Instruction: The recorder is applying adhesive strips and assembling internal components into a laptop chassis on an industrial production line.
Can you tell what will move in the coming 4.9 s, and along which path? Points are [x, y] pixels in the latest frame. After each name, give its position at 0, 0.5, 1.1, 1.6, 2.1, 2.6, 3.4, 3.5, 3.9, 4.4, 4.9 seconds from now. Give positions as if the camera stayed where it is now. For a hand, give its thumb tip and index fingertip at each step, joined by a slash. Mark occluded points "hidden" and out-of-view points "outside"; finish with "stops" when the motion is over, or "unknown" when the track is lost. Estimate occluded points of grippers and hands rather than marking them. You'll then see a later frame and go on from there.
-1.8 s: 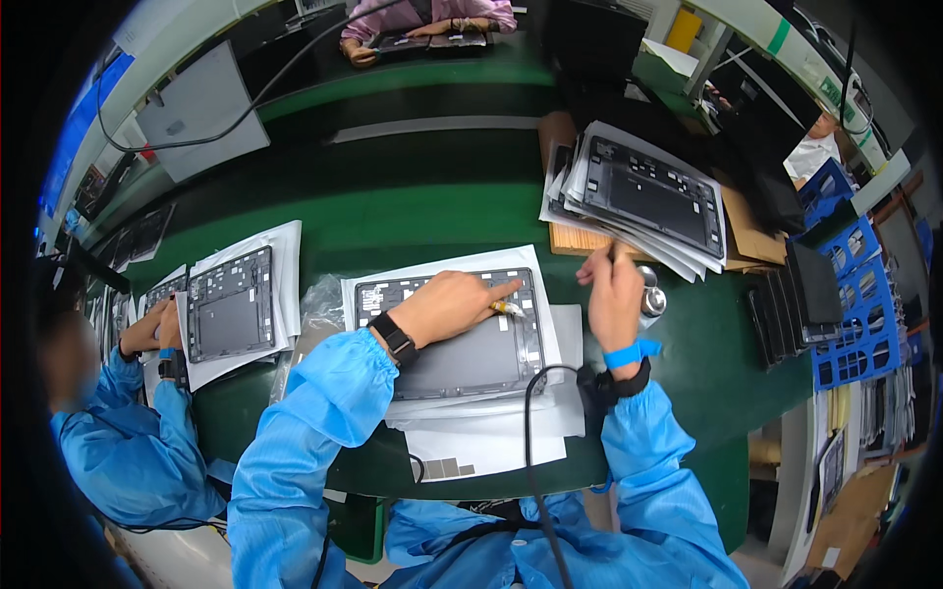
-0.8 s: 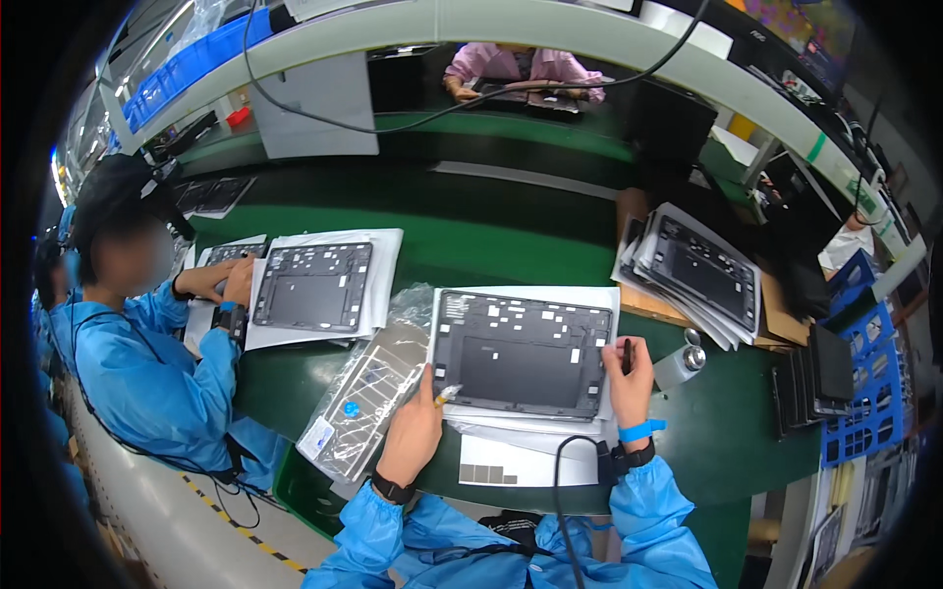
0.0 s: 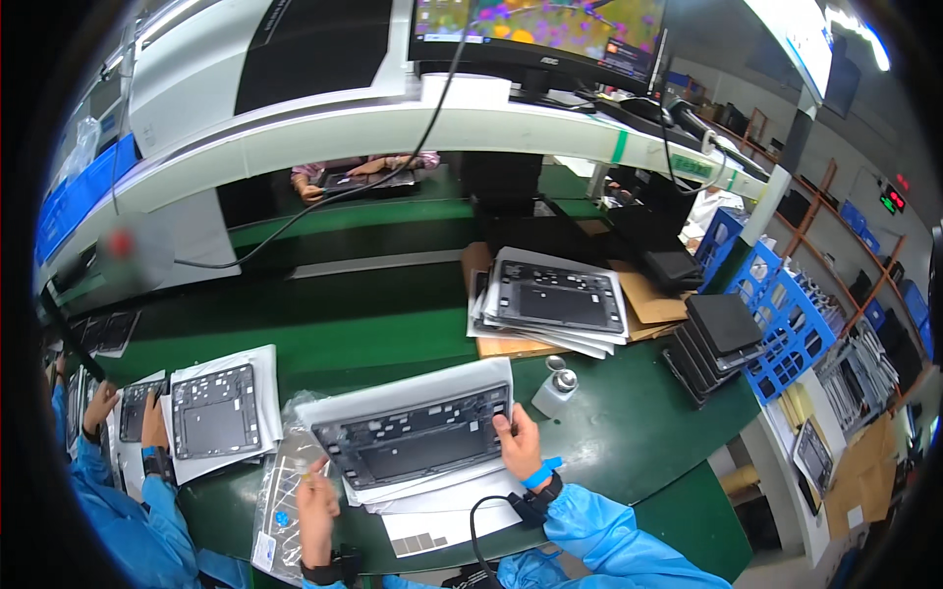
dark gray chassis with white liner: [415, 439] [412, 459] [416, 495] [556, 287] stops
black tweezers: [513, 424] [500, 448] [586, 350] [635, 285] [647, 297] [466, 411] [412, 395] [419, 395] [449, 564] [501, 532] [497, 530]
yellow swab tool with white tip: [323, 468] hidden hidden [320, 477] [376, 478] [436, 390] [392, 406] [399, 406] [400, 528] [443, 583] [445, 581]
left hand: [321, 475]/[323, 460] [326, 451]/[335, 453] [338, 458]/[347, 440] [334, 479]/[341, 477] [397, 509]/[386, 470] [423, 485]/[400, 436] [421, 494]/[409, 458] [420, 493]/[407, 458] [412, 528]/[447, 518] [440, 573]/[451, 547] [441, 570]/[452, 545]
right hand: [493, 413]/[497, 421] [481, 443]/[486, 440] [500, 471]/[495, 464] [616, 283]/[610, 290] [626, 294]/[626, 297] [434, 418]/[434, 428] [404, 404]/[412, 411] [412, 403]/[423, 409] [433, 551]/[426, 538] [491, 530]/[491, 528] [483, 535]/[482, 526]

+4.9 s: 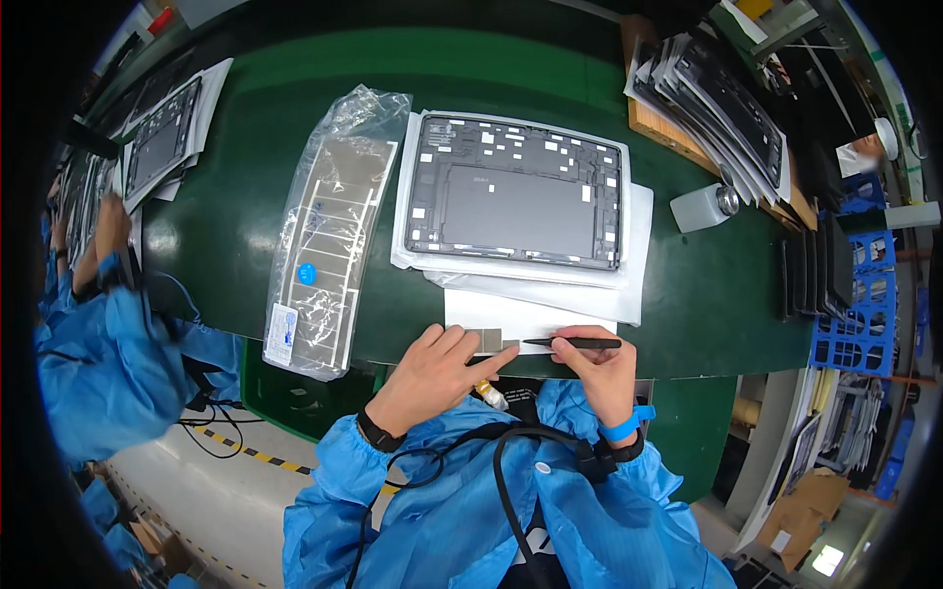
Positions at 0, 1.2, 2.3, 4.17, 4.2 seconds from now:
black tweezers: [578, 343] [572, 349] [640, 171] [609, 221] [607, 220]
yellow swab tool with white tip: [489, 393] [486, 394] [568, 193] [390, 214] [389, 215]
left hand: [488, 375]/[518, 345] [488, 377]/[515, 350] [574, 190]/[581, 183] [400, 218]/[380, 208] [402, 217]/[383, 208]
right hand: [558, 344]/[560, 331] [554, 344]/[555, 337] [630, 165]/[628, 163] [609, 226]/[614, 226] [609, 226]/[615, 225]

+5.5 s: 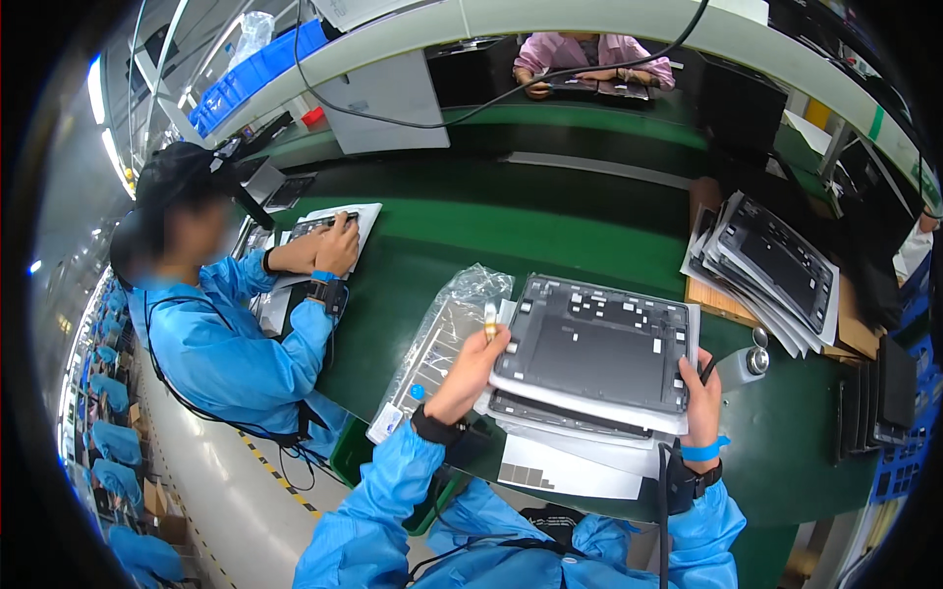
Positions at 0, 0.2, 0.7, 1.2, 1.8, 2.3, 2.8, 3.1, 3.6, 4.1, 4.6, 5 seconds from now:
dark gray chassis with white liner: [598, 346] [584, 270] [546, 222] stops
black tweezers: [707, 370] [695, 369] [672, 373] [606, 442] [589, 337] [585, 329] [554, 492] [630, 505] [605, 490] [600, 493] stops
yellow swab tool with white tip: [491, 322] [487, 236] [480, 191] [573, 415] [564, 339] [563, 333] [529, 460] [452, 484] [520, 516] stops
left hand: [504, 330]/[514, 338] [502, 248]/[509, 260] [492, 197]/[487, 201] [586, 457]/[572, 382] [535, 427]/[546, 398] [532, 425]/[546, 397] [540, 469]/[570, 460] [483, 483]/[486, 478] [516, 499]/[549, 488] stops
right hand: [683, 361]/[686, 349] [687, 353]/[678, 343] [662, 359]/[648, 362] [574, 436]/[575, 428] [575, 339]/[586, 343] [576, 332]/[586, 337] [537, 484]/[537, 470] [627, 487]/[606, 483] [592, 493]/[593, 483] stops

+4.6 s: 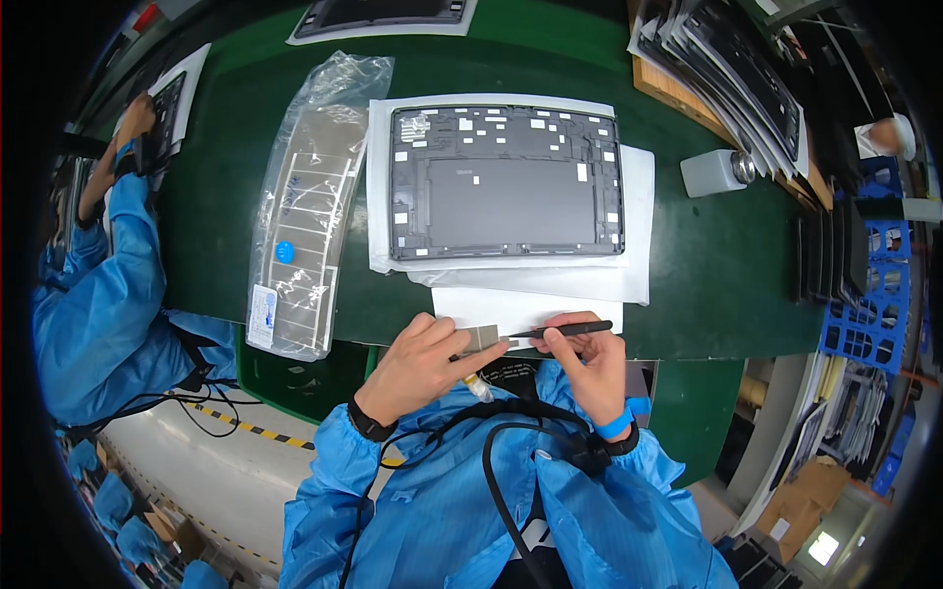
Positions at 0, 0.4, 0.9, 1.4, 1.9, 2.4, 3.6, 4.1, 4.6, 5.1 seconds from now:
black tweezers: [563, 330] [563, 331] [568, 334] [697, 181] [645, 144] [640, 146] [641, 150] [702, 167] [616, 198] [643, 194]
yellow swab tool with white tip: [476, 386] [475, 387] [474, 387] [456, 297] [542, 197] [536, 186] [549, 191] [557, 205] [449, 214] [361, 250]
left hand: [459, 361]/[503, 344] [459, 361]/[504, 345] [460, 360]/[509, 346] [442, 286]/[471, 242] [557, 184]/[580, 159] [551, 170]/[569, 150] [553, 171]/[589, 147] [554, 178]/[590, 148] [446, 196]/[472, 148] [364, 242]/[349, 195]
right hand: [549, 335]/[549, 322] [551, 337]/[551, 323] [555, 336]/[555, 325] [692, 177]/[686, 170] [636, 141]/[639, 135] [628, 144]/[631, 140] [629, 148]/[633, 147] [677, 153]/[680, 155] [594, 202]/[606, 203] [625, 181]/[633, 179]

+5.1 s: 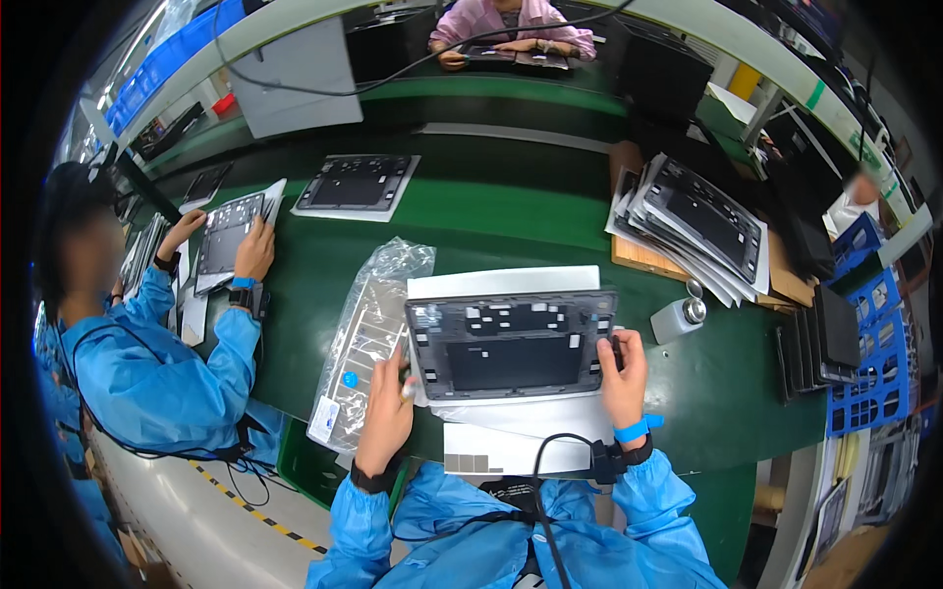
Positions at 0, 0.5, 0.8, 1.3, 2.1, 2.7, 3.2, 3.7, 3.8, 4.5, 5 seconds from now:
dark gray chassis with white liner: [511, 345] [515, 344] [513, 350] [514, 354] [717, 210] [716, 219] stops
black tweezers: [616, 350] [622, 350] [611, 365] [621, 360] [788, 259] [716, 302] [589, 361] [521, 305] [519, 305] [526, 299] [691, 323]
yellow swab tool with white tip: [408, 389] [414, 359] [405, 355] [399, 353] [401, 381] [492, 414] [569, 342] [494, 313] [494, 313] [497, 307] [647, 311]
left hand: [410, 384]/[402, 349] [427, 346]/[428, 339] [422, 341]/[432, 338] [418, 346]/[431, 342] [426, 376]/[446, 374] [516, 452]/[506, 370] [531, 425]/[532, 363] [490, 408]/[506, 376] [490, 407]/[505, 376] [491, 403]/[502, 373] [482, 405]/[496, 373]
right hand: [600, 343]/[608, 340] [598, 341]/[602, 342] [587, 359]/[588, 359] [599, 348]/[594, 354] [767, 250]/[762, 247] [722, 321]/[726, 322] [555, 364]/[554, 360] [508, 308]/[523, 318] [507, 307]/[521, 314] [511, 304]/[524, 308] [662, 317]/[662, 323]

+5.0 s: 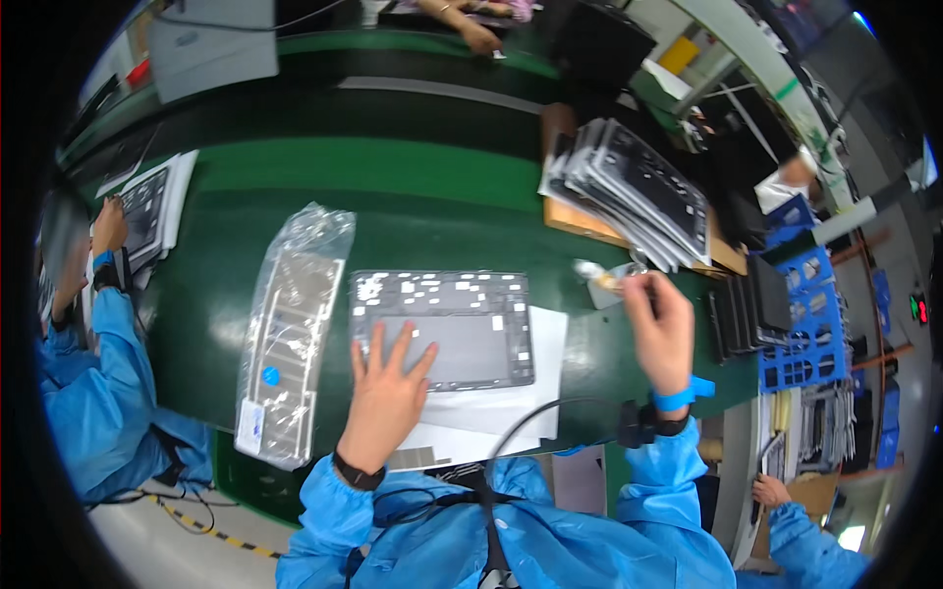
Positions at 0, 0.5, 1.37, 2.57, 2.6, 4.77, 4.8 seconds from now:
black tweezers: [648, 290] [689, 288] [706, 289] [454, 265] [456, 265] [513, 431] [512, 432]
yellow swab tool with white tip: [601, 277] [655, 284] [672, 280] [423, 278] [423, 277] [432, 461] [434, 461]
left hand: [423, 384]/[436, 349] [423, 381]/[436, 349] [422, 382]/[435, 349] [440, 382]/[447, 348] [440, 381]/[447, 348] [415, 444]/[455, 425] [415, 444]/[455, 425]
right hand: [619, 284]/[616, 290] [670, 285]/[668, 295] [686, 278]/[684, 289] [443, 269]/[457, 275] [441, 270]/[455, 275] [487, 429]/[489, 429] [487, 430]/[488, 429]

